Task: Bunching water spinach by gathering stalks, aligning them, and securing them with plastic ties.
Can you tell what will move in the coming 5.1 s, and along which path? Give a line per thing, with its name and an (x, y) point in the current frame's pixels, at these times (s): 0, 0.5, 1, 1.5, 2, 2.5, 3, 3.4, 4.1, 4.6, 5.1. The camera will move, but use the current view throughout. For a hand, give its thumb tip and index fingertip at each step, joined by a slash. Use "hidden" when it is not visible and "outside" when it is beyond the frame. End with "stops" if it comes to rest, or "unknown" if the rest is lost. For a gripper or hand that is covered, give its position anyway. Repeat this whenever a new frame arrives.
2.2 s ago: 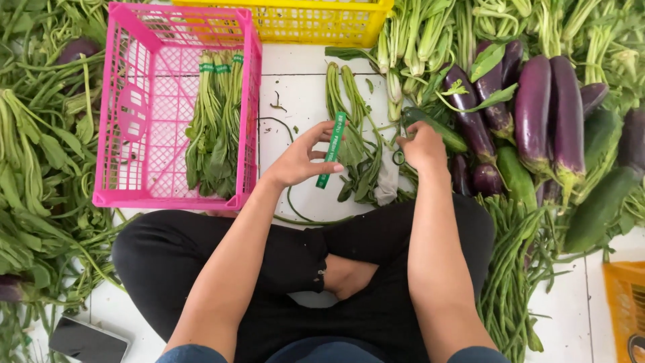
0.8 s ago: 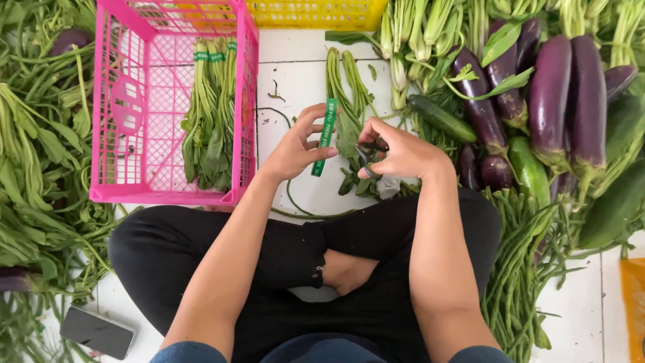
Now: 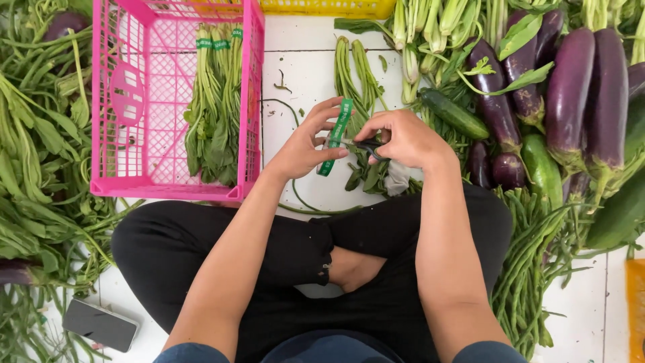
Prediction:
scissors: (367, 147) (388, 147) (427, 141) stops
green tape roll: (329, 159) (326, 155) (331, 155) (336, 162) (341, 165) (341, 136) (322, 146) (305, 151) stops
green printed tape strip: (344, 114) (332, 100) (335, 104) (347, 115) (365, 127) (421, 67) (421, 62) (420, 39) (410, 42) (402, 45) (340, 111)
water spinach bunch: (355, 96) (355, 96) (355, 96) (355, 96) (355, 96) (355, 96) (355, 96) (355, 96) (340, 83) (337, 114) (277, 179)
left hand: (348, 155)/(348, 112) (344, 152)/(337, 95) (349, 155)/(339, 94) (354, 163)/(353, 109) (360, 169)/(364, 124) (351, 154)/(362, 110) (333, 166)/(329, 131) (287, 90)/(315, 77) (239, 87)/(289, 62) (234, 90)/(282, 67) (221, 96)/(292, 68)
right hand: (371, 164)/(364, 145) (390, 164)/(382, 138) (433, 136)/(425, 137) (393, 103)/(392, 107) (364, 110)/(367, 110) (434, 62)/(428, 68) (438, 59)/(430, 61) (410, 65)/(423, 37) (350, 100)/(361, 54) (358, 102)/(406, 55) (314, 180)/(329, 126)

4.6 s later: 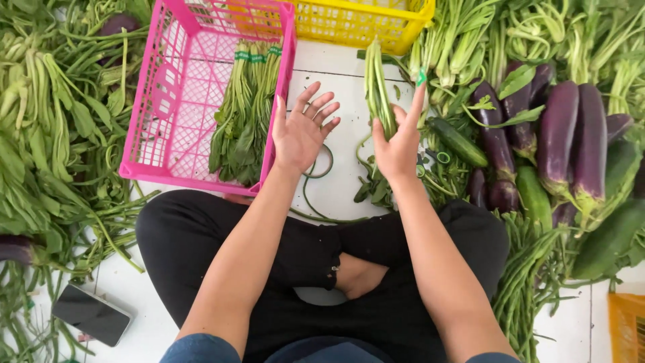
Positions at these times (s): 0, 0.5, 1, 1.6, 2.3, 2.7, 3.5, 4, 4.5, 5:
green printed tape strip: (421, 77) (365, 124) (368, 120) (450, 76) (417, 91) (416, 91) (370, 142) (374, 154) (399, 125) (372, 109)
water spinach bunch: (381, 111) (320, 158) (327, 155) (334, 165) (336, 159) (338, 171) (326, 197) (322, 204) (322, 190) (339, 183)
left hand: (276, 97)/(317, 84) (266, 99)/(327, 85) (322, 117)/(327, 86) (326, 144)/(339, 86) (341, 125)/(344, 87) (338, 127)/(344, 90) (325, 149)/(341, 124) (313, 133)/(313, 139) (347, 149)/(342, 154) (367, 169)/(363, 163)
right hand: (378, 120)/(424, 84) (334, 183)/(354, 136) (344, 176)/(364, 131) (395, 100)/(443, 78) (387, 120)/(409, 89) (391, 120)/(422, 96) (351, 196)/(371, 147) (352, 209)/(381, 153) (367, 171)/(406, 123) (355, 159)/(376, 107)

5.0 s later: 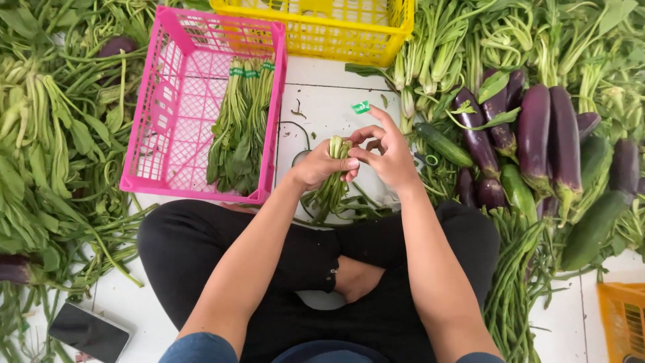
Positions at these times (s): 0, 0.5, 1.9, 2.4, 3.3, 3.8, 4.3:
green printed tape strip: (361, 107) (350, 101) (325, 118) (332, 123) (349, 134) (347, 135) (342, 142)
water spinach bunch: (335, 176) (339, 176) (339, 170) (336, 164) (344, 167) stops
left hand: (359, 163)/(355, 158) (357, 163)/(359, 155) (324, 134)/(349, 132) (310, 131)/(341, 132) (329, 126)/(359, 123) (324, 128)/(351, 123) (325, 132)/(351, 127)
right hand: (348, 155)/(364, 105) (347, 150)/(353, 100) (360, 134)/(340, 116) (361, 146)/(346, 120) (370, 136)/(357, 133) (360, 131)/(360, 137) (355, 134)/(354, 141)

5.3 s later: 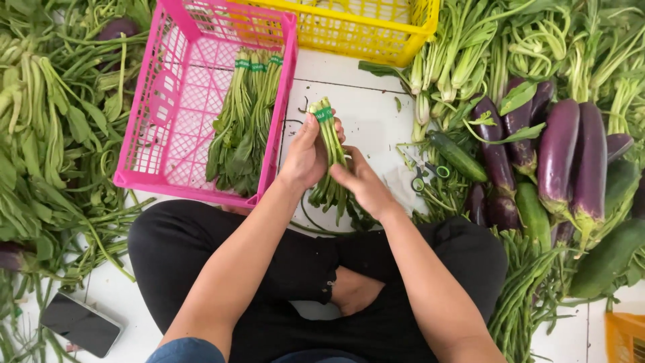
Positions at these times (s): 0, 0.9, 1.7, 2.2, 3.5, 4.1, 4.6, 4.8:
green printed tape strip: (324, 114) (330, 18) (249, 23) hidden (245, 37) (251, 45) stops
water spinach bunch: (335, 164) (296, 135) (241, 110) (236, 117) (237, 112) (239, 108) (235, 120) (235, 120)
left hand: (306, 114)/(331, 113) (268, 128)/(291, 146) (223, 141)/(224, 107) (223, 156)/(232, 119) (265, 168)/(244, 133) (245, 148)/(242, 128) (327, 183)/(347, 167) (326, 182)/(342, 170)
right hand: (329, 164)/(334, 147) (303, 97)/(331, 82) (227, 70)/(257, 51) (220, 58)/(226, 45) (217, 91)/(228, 67) (301, 109)/(306, 84) (359, 172)/(365, 155) (366, 167)/(368, 154)

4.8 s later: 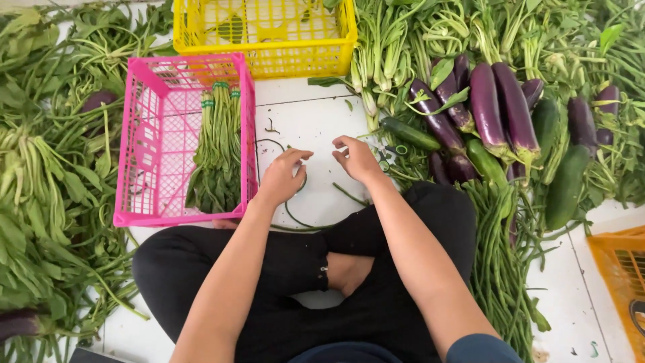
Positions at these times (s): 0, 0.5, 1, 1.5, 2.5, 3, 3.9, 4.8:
pale green leafy stalk: hidden (388, 59) (389, 57) (407, 49) hidden hidden hidden hidden
pale green leafy stalk: hidden hidden hidden (383, 67) (389, 55) (398, 40) (411, 57) (411, 57)
left hand: (301, 169)/(312, 156) (311, 167)/(321, 161) (313, 174)/(323, 168) (311, 173)/(319, 167) (312, 175)/(321, 170) stops
right hand: (335, 155)/(334, 144) (371, 93)/(368, 83) (372, 89)/(378, 74) (430, 64)/(413, 73) (385, 70)/(389, 61) (405, 64)/(410, 54) (357, 90)/(361, 83) (361, 94)/(355, 75)

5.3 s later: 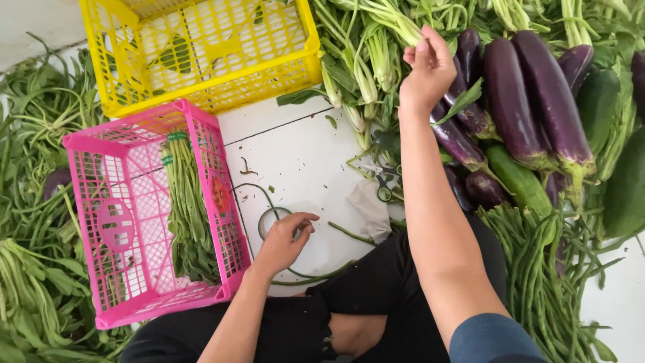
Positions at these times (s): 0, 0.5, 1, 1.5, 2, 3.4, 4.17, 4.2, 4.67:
pale green leafy stalk: (381, 61) (380, 57) (397, 42) hidden hidden hidden hidden hidden hidden
pale green leafy stalk: hidden hidden hidden hidden (410, 32) (407, 42) outside outside (428, 11)
right hand: (421, 42)/(424, 27) (353, 99)/(346, 93) (377, 75)/(416, 43) (359, 75)/(352, 69) (386, 79)/(387, 42) (387, 82)/(389, 65) (415, 30)/(414, 7) (423, 20)/outside (451, 6)/(447, 15)

